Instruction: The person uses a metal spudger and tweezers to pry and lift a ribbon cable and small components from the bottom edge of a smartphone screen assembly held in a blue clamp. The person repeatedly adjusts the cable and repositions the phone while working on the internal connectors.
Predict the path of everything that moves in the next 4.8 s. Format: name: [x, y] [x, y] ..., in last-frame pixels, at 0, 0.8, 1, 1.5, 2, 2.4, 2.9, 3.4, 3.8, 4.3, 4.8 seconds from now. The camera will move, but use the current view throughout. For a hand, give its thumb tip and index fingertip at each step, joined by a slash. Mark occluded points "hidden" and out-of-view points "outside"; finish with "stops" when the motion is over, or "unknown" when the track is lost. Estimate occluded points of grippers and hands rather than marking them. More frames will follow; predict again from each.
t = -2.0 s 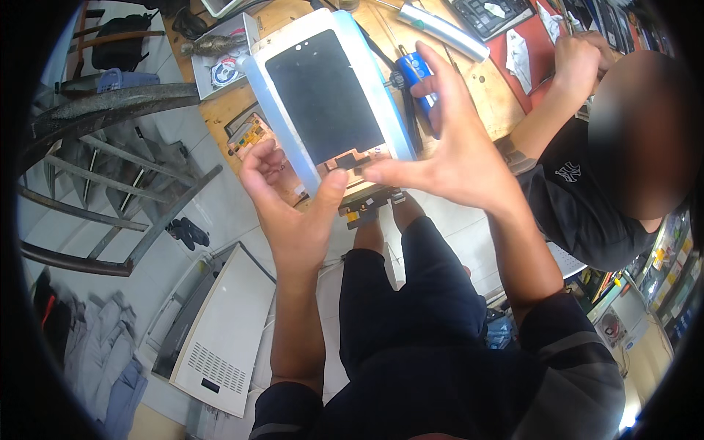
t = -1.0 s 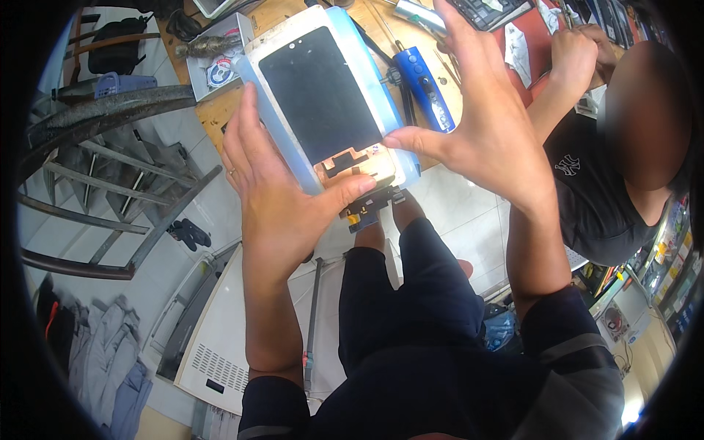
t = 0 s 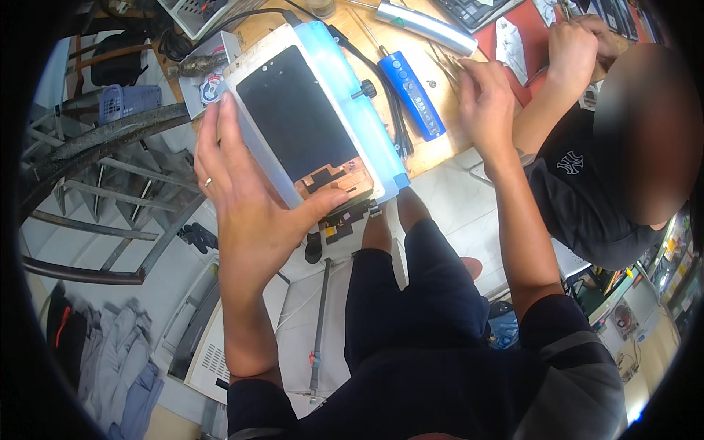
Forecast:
left hand: [338, 192]/[224, 94] [274, 219]/[233, 197] [322, 193]/[231, 153] [225, 219]/[245, 220] [234, 227]/[237, 224] [244, 185]/[252, 182] [248, 183]/[259, 185] [267, 173]/[269, 182] [256, 178]/[271, 180] [264, 175]/[280, 176] [243, 181]/[262, 182]
right hand: [464, 75]/[463, 63] [365, 174]/[397, 30] [360, 182]/[378, 29] [420, 86]/[425, 92] [465, 38]/[463, 39] [223, 68]/[219, 71] [216, 78]/[207, 60] [225, 52]/[228, 30] [209, 62]/[212, 48] [211, 49]/[213, 44] [128, 52]/[127, 22]

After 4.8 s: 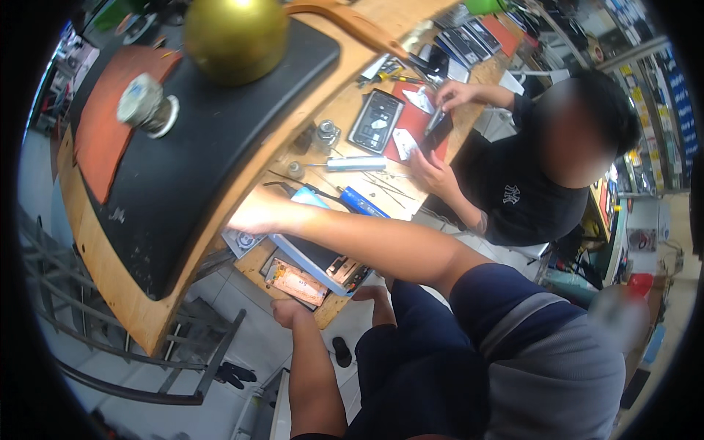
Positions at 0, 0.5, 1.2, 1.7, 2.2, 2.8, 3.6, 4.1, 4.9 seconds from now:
small white cleaning wipe: hidden [198, 215] [310, 119] [333, 124] [329, 122] [365, 144] [356, 265] [363, 256] [347, 280]
left hand: [271, 305]/[285, 303] [264, 302]/[281, 300] [270, 307]/[283, 302] [272, 307]/[286, 303] [274, 305]/[287, 303] [286, 320]/[293, 318] [365, 276]/[339, 282] stops
right hand: [204, 217]/[192, 196] [203, 223]/[192, 216] [304, 123]/[305, 111] [337, 126]/[335, 121] [335, 119]/[335, 119] [368, 150]/[361, 137] [365, 264]/[356, 261] [368, 256]/[363, 251] [361, 271]/[348, 272]

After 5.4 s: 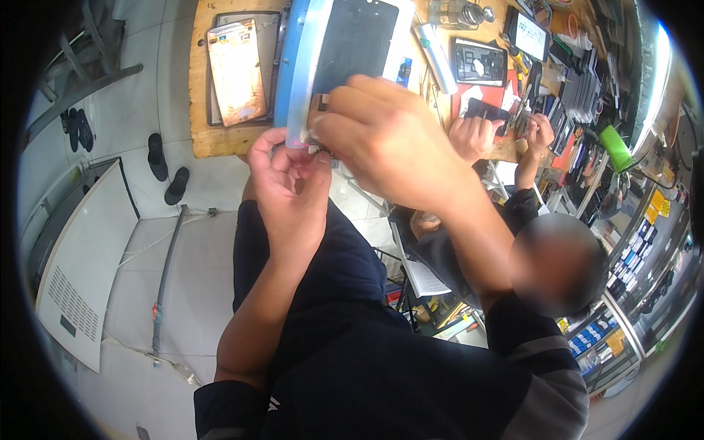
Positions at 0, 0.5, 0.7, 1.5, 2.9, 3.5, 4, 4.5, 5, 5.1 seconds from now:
small white cleaning wipe: [312, 139] [503, 50] [489, 21] [490, 15] [351, 134] [314, 132] [314, 131] [313, 131] [384, 129] hidden
left hand: [326, 154]/[288, 128] [307, 159]/[273, 131] [300, 160]/[269, 134] [312, 158]/[276, 136] [341, 159]/[302, 135] [339, 154]/[301, 130] [334, 155]/[295, 130] [331, 154]/[292, 129] stops
right hand: [339, 143]/[339, 133] [505, 55]/[510, 48] [487, 24]/[493, 22] [495, 20]/[498, 15] [362, 143]/[354, 127] [341, 135]/[330, 121] [344, 137]/[326, 123] [341, 134]/[329, 122] [396, 135]/[394, 127] [360, 135]/[358, 128]

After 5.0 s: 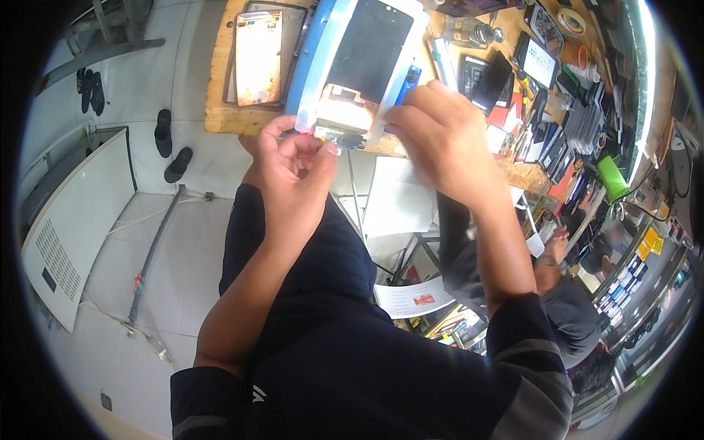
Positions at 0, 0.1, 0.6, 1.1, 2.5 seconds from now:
black ribbon cable with connector: [341, 139] [335, 137] [330, 136] stops
left hand: [331, 147]/[298, 118] [329, 147]/[296, 118] [326, 146]/[297, 118] [325, 144]/[290, 115] [321, 140]/[271, 107]
right hand: [397, 134]/[396, 127] [364, 130]/[363, 123] [363, 137]/[359, 128] [354, 136]/[351, 126] [341, 132]/[339, 122]

